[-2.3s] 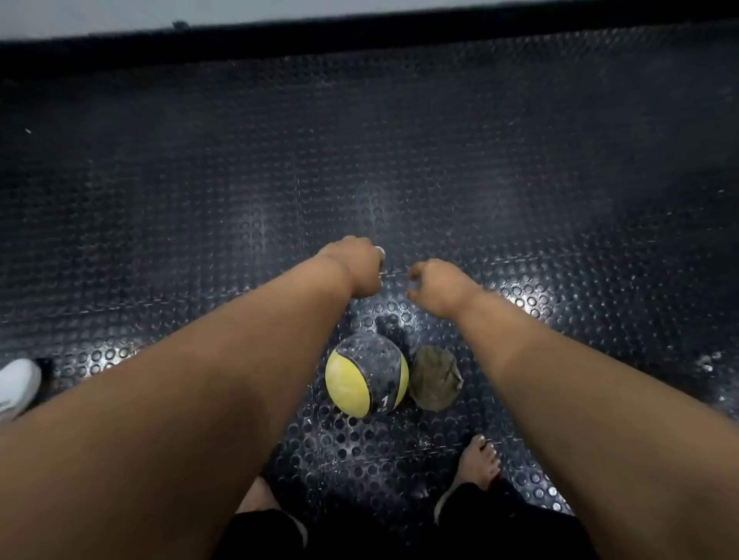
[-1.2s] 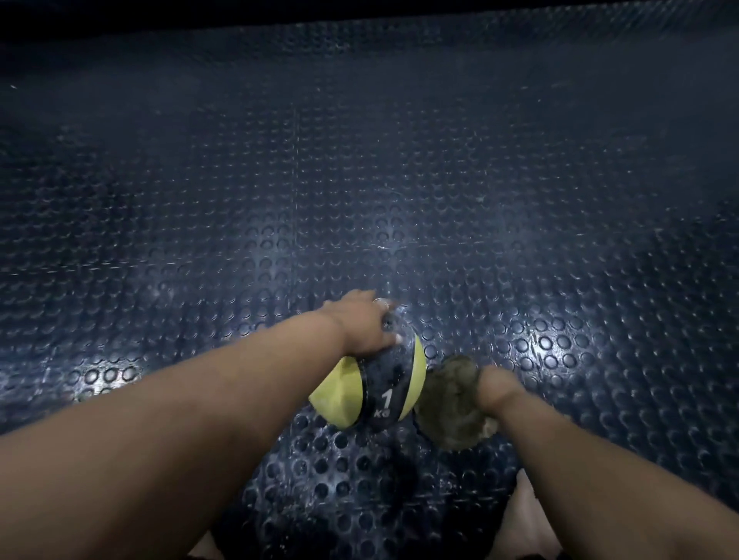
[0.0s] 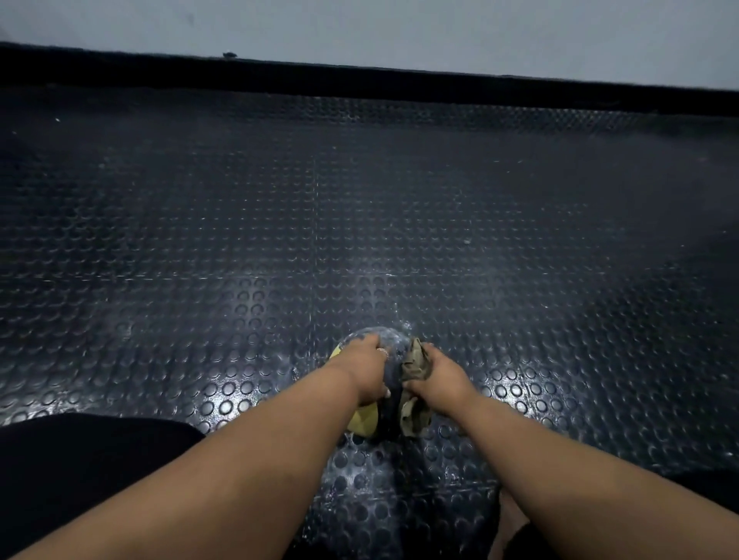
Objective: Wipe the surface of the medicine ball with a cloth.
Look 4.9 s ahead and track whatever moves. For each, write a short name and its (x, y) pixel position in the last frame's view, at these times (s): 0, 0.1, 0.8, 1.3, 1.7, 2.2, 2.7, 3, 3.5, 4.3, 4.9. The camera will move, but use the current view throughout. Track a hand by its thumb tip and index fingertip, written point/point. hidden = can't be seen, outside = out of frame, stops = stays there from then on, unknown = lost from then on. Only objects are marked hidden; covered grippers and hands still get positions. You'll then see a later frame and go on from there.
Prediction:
yellow and black medicine ball: (378, 383) (372, 385) (371, 377) (368, 371) (365, 373) (365, 372) (363, 371) (366, 365) (366, 364) (363, 366) (361, 402)
olive green cloth: (416, 383) (413, 385) (400, 384) (401, 368) (390, 378) (390, 374) (389, 385) (406, 368) (410, 364) (385, 374) (407, 437)
left hand: (388, 389)/(384, 346) (382, 400)/(379, 354) (381, 398)/(364, 329) (379, 389)/(361, 322) (373, 387)/(355, 321) (373, 389)/(357, 322) (375, 380)/(362, 321) (382, 374)/(368, 320) (382, 374)/(367, 318) (368, 374)/(355, 320) (350, 415)/(360, 353)
right hand: (405, 386)/(421, 344) (406, 386)/(419, 345) (398, 372)/(396, 342) (396, 337)/(397, 315) (390, 363)/(381, 345) (389, 362)/(384, 328) (387, 355)/(385, 349) (401, 332)/(398, 333) (408, 332)/(403, 326) (393, 355)/(382, 352) (411, 406)/(399, 383)

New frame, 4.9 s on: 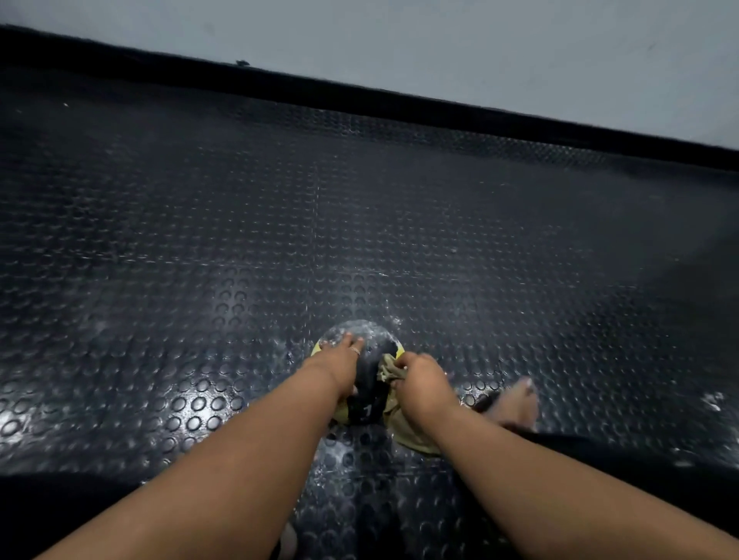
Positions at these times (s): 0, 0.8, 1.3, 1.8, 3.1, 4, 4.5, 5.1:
yellow and black medicine ball: (360, 372) (367, 371) (345, 357) (349, 356) (355, 358) (363, 378) (371, 378) (363, 370)
olive green cloth: (400, 408) (395, 390) (380, 367) (377, 364) (389, 372) (415, 403) (408, 379) (383, 368)
left hand: (347, 389)/(357, 334) (353, 395)/(359, 340) (363, 383)/(340, 313) (370, 381)/(347, 312) (379, 385)/(358, 317) (373, 398)/(360, 339) (381, 410)/(372, 329) (380, 385)/(359, 321)
right hand: (403, 380)/(393, 361) (395, 368)/(390, 347) (373, 340)/(369, 332) (374, 331)/(375, 327) (392, 334)/(391, 335) (406, 364)/(403, 356) (407, 346)/(403, 344) (383, 341)/(383, 340)

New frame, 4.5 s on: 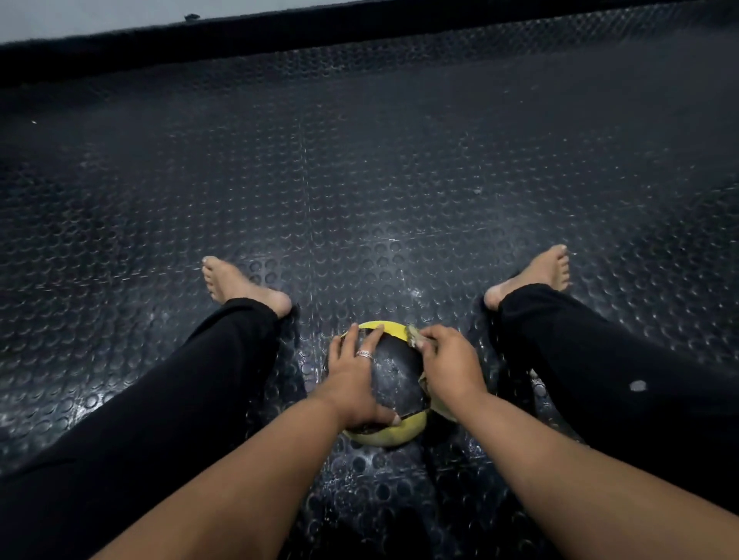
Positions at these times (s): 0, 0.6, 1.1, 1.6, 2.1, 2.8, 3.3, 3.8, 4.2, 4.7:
yellow and black medicine ball: (382, 383) (372, 373) (366, 373) (366, 358) (368, 354) (375, 358) (370, 361) (368, 358) (365, 364) (361, 363)
olive green cloth: (428, 376) (393, 371) (392, 376) (436, 359) (392, 332) (403, 345) (411, 346) (392, 343) (384, 371) (384, 367)
left hand: (398, 421)/(376, 322) (394, 390)/(362, 313) (377, 396)/(348, 315) (390, 393)/(357, 298) (393, 369)/(340, 296) (404, 376)/(358, 300) (405, 380)/(359, 304) (391, 373)/(349, 300) (385, 378)/(343, 309) (387, 377)/(339, 311)
right hand: (422, 336)/(418, 333) (388, 338)/(389, 336) (379, 341)/(381, 340) (413, 324)/(412, 315) (377, 309)/(375, 293) (392, 315)/(386, 305) (401, 312)/(402, 310) (389, 314)/(382, 308) (393, 364)/(381, 353) (400, 367)/(381, 356)

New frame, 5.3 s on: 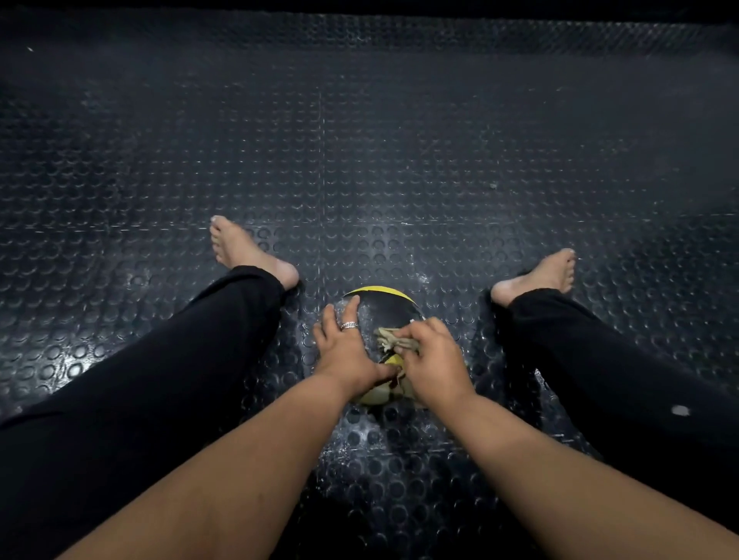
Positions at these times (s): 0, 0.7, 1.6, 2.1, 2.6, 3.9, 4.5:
yellow and black medicine ball: (374, 345) (374, 353) (374, 356) (371, 356) (369, 356) (368, 362) (356, 370)
olive green cloth: (398, 354) (437, 386) (400, 369) (397, 371) (392, 376) (427, 382) (395, 380)
left hand: (395, 365)/(353, 293) (399, 379)/(351, 305) (389, 393)/(372, 300) (387, 393)/(366, 300) (380, 391)/(363, 302) (385, 403)/(362, 309) (370, 405)/(352, 308)
right hand: (403, 344)/(394, 339) (429, 348)/(427, 345) (402, 334)/(401, 322) (401, 325)/(403, 329) (393, 336)/(395, 342) (417, 333)/(424, 331) (395, 336)/(393, 330)

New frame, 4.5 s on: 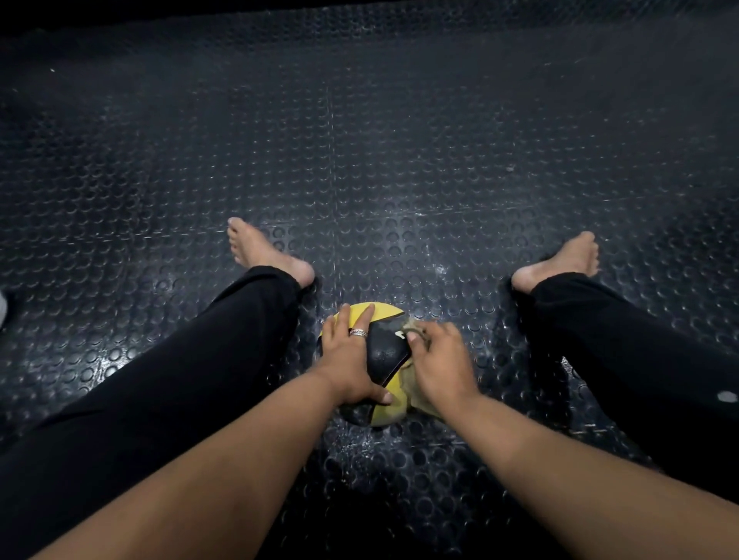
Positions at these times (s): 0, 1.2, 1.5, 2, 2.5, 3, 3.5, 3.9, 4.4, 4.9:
olive green cloth: (415, 373) (399, 388) (410, 376) (398, 362) (394, 362) (397, 365) (412, 371) (422, 367) (406, 366) (468, 378)
left hand: (390, 399)/(368, 302) (393, 392)/(377, 302) (396, 388)/(366, 288) (396, 388)/(360, 298) (403, 394)/(365, 301) (404, 395)/(368, 302) (407, 401)/(370, 305) (413, 400)/(370, 301) (399, 399)/(360, 303) (408, 358)/(364, 291)
right hand: (413, 329)/(411, 323) (394, 355)/(394, 351) (407, 333)/(410, 336) (393, 334)/(396, 331) (386, 325)/(391, 322) (390, 325)/(396, 325) (406, 328)/(409, 333) (415, 316)/(417, 325) (397, 318)/(401, 325) (475, 340)/(463, 344)

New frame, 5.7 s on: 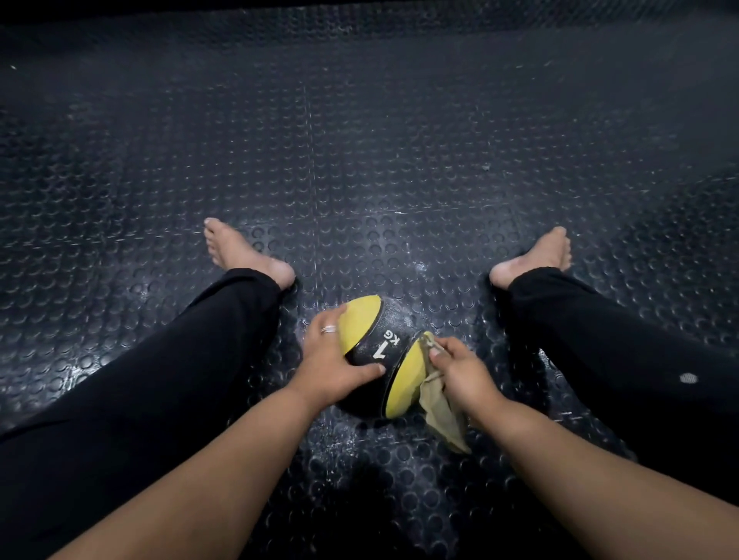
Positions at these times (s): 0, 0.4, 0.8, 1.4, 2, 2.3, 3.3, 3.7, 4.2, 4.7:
olive green cloth: (440, 397) (398, 363) (418, 364) (426, 371) (403, 375) (410, 362) (416, 356) (410, 349) (411, 356) (413, 356)
left hand: (388, 373)/(348, 309) (391, 384)/(354, 297) (403, 390)/(370, 300) (405, 382)/(370, 294) (386, 385)/(363, 299) (395, 386)/(365, 297) (395, 384)/(363, 295) (400, 394)/(369, 303) stops
right hand: (428, 350)/(421, 350) (389, 338)/(392, 328) (415, 321)/(416, 317) (426, 323)/(430, 331) (395, 329)/(398, 339) (407, 313)/(413, 322) (407, 306)/(412, 315) (399, 303)/(404, 311) (400, 311)/(405, 317) (403, 311)/(410, 315)

